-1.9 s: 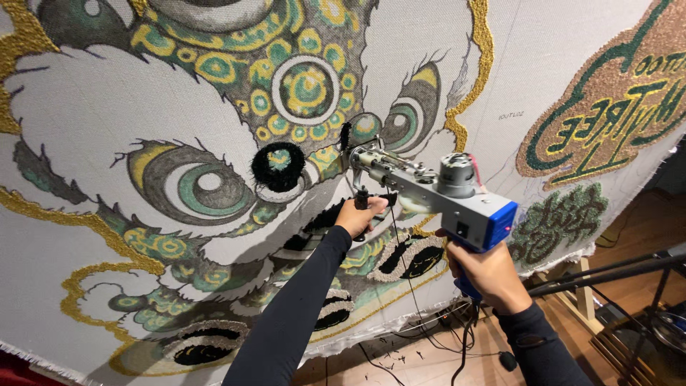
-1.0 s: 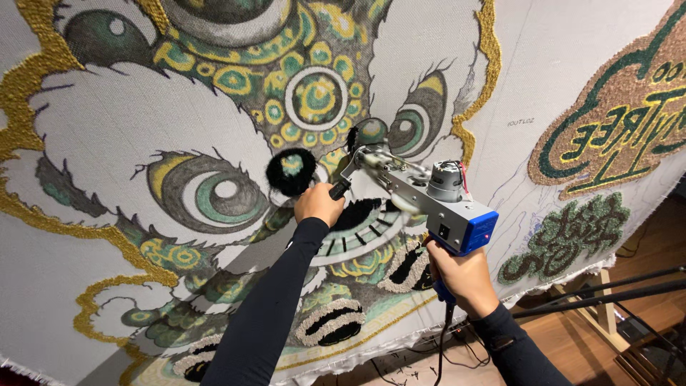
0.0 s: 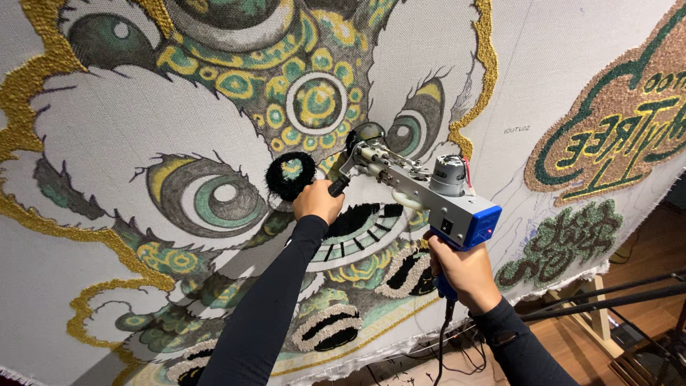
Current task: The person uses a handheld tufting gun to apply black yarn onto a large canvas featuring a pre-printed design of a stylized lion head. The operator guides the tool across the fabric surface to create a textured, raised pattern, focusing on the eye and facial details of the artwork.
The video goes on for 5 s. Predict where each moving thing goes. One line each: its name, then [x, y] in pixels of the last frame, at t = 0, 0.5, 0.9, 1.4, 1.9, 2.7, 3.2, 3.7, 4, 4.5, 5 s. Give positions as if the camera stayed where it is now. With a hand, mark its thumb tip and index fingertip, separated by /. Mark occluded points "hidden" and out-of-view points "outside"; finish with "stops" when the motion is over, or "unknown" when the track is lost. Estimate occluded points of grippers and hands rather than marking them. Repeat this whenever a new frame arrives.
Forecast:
blue and silver tufting gun: [435, 197] [437, 193] [439, 189] [442, 188] [443, 187] [485, 194] [524, 216] [493, 223] [488, 222] stops
black yarn strand: hidden hidden hidden hidden hidden [415, 240] [432, 262] [417, 271] stops
left hand: [340, 195]/[335, 197] [342, 192]/[336, 193] [344, 187]/[335, 187] [343, 183]/[335, 184] [343, 183]/[336, 182] [409, 196]/[403, 187] [434, 211]/[437, 214] [418, 229]/[422, 230] [415, 229]/[419, 231] stops
right hand: [432, 238]/[435, 243] [436, 235]/[437, 237] [435, 230]/[437, 235] [438, 228]/[438, 234] [439, 229]/[439, 232] [495, 245]/[478, 234] [535, 274]/[510, 257] [504, 273]/[489, 266] [496, 270]/[482, 265] stops

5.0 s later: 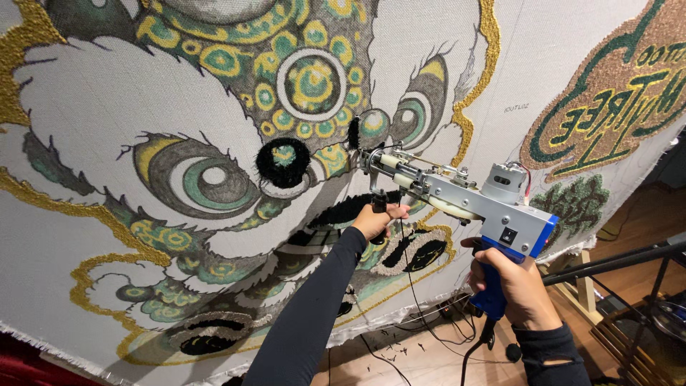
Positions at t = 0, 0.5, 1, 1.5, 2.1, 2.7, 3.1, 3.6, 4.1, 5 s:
blue and silver tufting gun: [476, 204] [474, 203] [460, 203] [425, 200] [425, 197] [426, 188] [426, 183] [427, 169] [431, 165] [434, 164]
black yarn strand: [405, 252] [405, 252] [410, 244] [400, 235] [404, 225] hidden hidden hidden hidden hidden
left hand: [404, 208]/[407, 208] [402, 208]/[406, 208] [394, 205]/[398, 206] [349, 191]/[336, 193] [333, 176]/[322, 170] [334, 171]/[324, 167] [332, 168]/[322, 164] [331, 161]/[319, 153] [329, 154]/[317, 145] [331, 151]/[318, 141]
right hand: [481, 253]/[469, 247] [479, 251]/[477, 257] [464, 250]/[456, 249] [423, 242]/[426, 246] [418, 235]/[420, 238] [422, 229]/[423, 229] [422, 224]/[421, 225] [423, 214]/[420, 214] [427, 210]/[427, 213] [431, 210]/[431, 210]

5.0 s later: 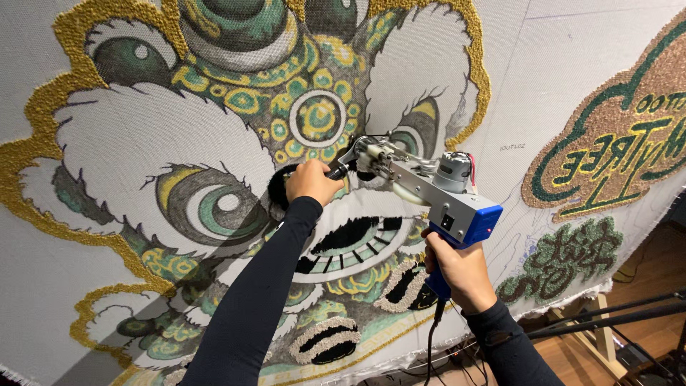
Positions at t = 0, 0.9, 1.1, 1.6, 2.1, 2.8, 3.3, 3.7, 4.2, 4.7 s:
blue and silver tufting gun: [433, 194] [510, 209] [522, 212] [464, 211] [436, 192] [372, 230] [363, 240] [383, 245] [439, 260] [466, 267]
black yarn strand: hidden [425, 258] [429, 262] [406, 284] [414, 284] [341, 295] [332, 294] [336, 344] [360, 336] [390, 330]
left hand: [339, 182]/[328, 172] [426, 212]/[427, 215] [430, 214]/[435, 218] [395, 234]/[406, 232] [373, 228]/[381, 224] [327, 257]/[334, 255] [316, 264]/[324, 266] [330, 264]/[339, 267] [372, 274]/[376, 276] [399, 281]/[404, 282]
right hand: [430, 235]/[431, 236] [519, 260]/[508, 258] [532, 264]/[513, 259] [526, 247]/[475, 248] [445, 337]/[454, 333] [516, 164]/[501, 170] unknown

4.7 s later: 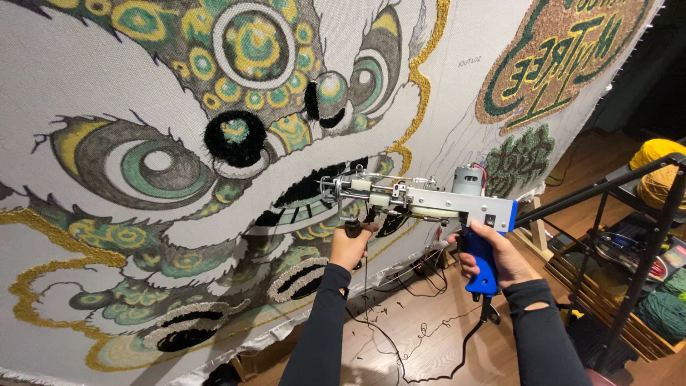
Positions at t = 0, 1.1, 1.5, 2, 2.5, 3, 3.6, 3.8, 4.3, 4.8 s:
blue and silver tufting gun: [439, 204] [461, 196] [460, 195] [468, 180] [462, 168] [454, 167] [447, 165] [438, 163] [401, 169] [394, 174]
black yarn strand: [366, 279] [383, 267] [383, 264] [377, 249] [382, 233] [376, 234] [376, 229] [373, 229] [352, 224] [357, 225]
left hand: [370, 227]/[375, 228] [386, 207]/[385, 212] [386, 208]/[385, 211] [382, 195]/[381, 198] [376, 176]/[368, 182] [373, 175]/[365, 183] [369, 170]/[361, 181] [361, 170]/[355, 181] [313, 167]/[302, 168] [299, 169]/[289, 162]
right hand: [475, 222]/[451, 242] [495, 221]/[470, 235] [493, 220]/[470, 235] [494, 211]/[475, 224] [485, 204]/[472, 214] [476, 202]/[462, 214] [466, 200]/[456, 211] [452, 198]/[447, 206] [402, 213]/[407, 210] [393, 216]/[397, 218]

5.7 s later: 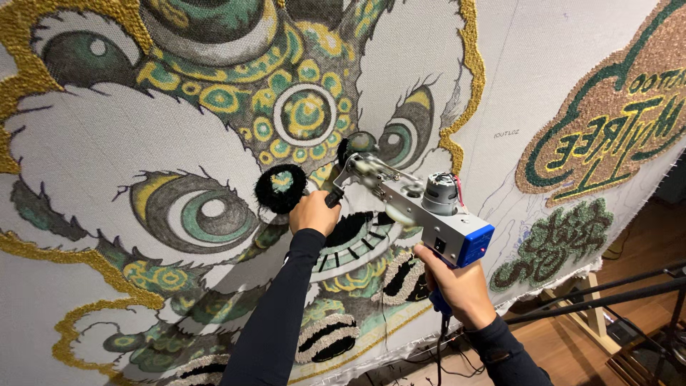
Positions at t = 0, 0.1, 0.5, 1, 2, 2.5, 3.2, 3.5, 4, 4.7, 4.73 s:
blue and silver tufting gun: [423, 214] [426, 211] [425, 203] [430, 197] [439, 188] [442, 188] [452, 188] [485, 191] [527, 210] [484, 221] [483, 222]
black yarn strand: [384, 273] [373, 263] [383, 252] [400, 250] [421, 236] [422, 228] [404, 240] [414, 245] [436, 263] [408, 276] [408, 276]
left hand: [337, 206]/[330, 204] [337, 204]/[330, 202] [336, 200]/[329, 198] [338, 191]/[329, 184] [340, 182]/[332, 184] [341, 184]/[334, 182] [362, 186]/[347, 179] [403, 196]/[399, 189] [425, 206]/[427, 204] [411, 228]/[411, 234] [410, 228]/[411, 234]
right hand: [420, 251]/[424, 257] [421, 249]/[425, 255] [421, 241]/[425, 248] [425, 234]/[429, 240] [434, 227]/[438, 235] [434, 227]/[438, 233] [451, 228]/[453, 232] [499, 237]/[480, 239] [539, 258]/[509, 254] [496, 263]/[488, 266] [495, 263]/[486, 265]

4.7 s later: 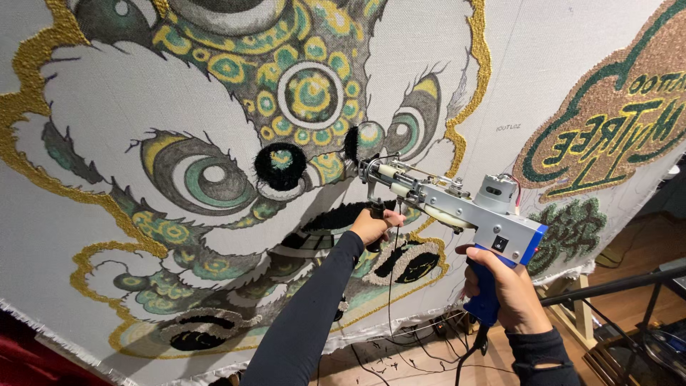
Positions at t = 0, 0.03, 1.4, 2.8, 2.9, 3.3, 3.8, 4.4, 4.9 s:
blue and silver tufting gun: [469, 213] [469, 214] [416, 204] [416, 192] [418, 191] [419, 188] [422, 184] [430, 181] [433, 181]
black yarn strand: [393, 263] [393, 263] [383, 248] [402, 216] hidden hidden hidden hidden hidden
left hand: [401, 216]/[401, 222] [400, 216]/[401, 222] [345, 186]/[332, 189] [343, 173]/[328, 177] [343, 172]/[327, 174] [343, 167]/[326, 166] [344, 164]/[329, 168] [348, 161]/[332, 167] [351, 159]/[336, 165]
right hand: [472, 252]/[465, 254] [471, 251]/[464, 254] [403, 237]/[408, 242] [402, 224]/[406, 232] [402, 223]/[407, 231] [403, 220]/[408, 226] [404, 217]/[411, 222] [410, 213]/[415, 219] [413, 212]/[415, 220]

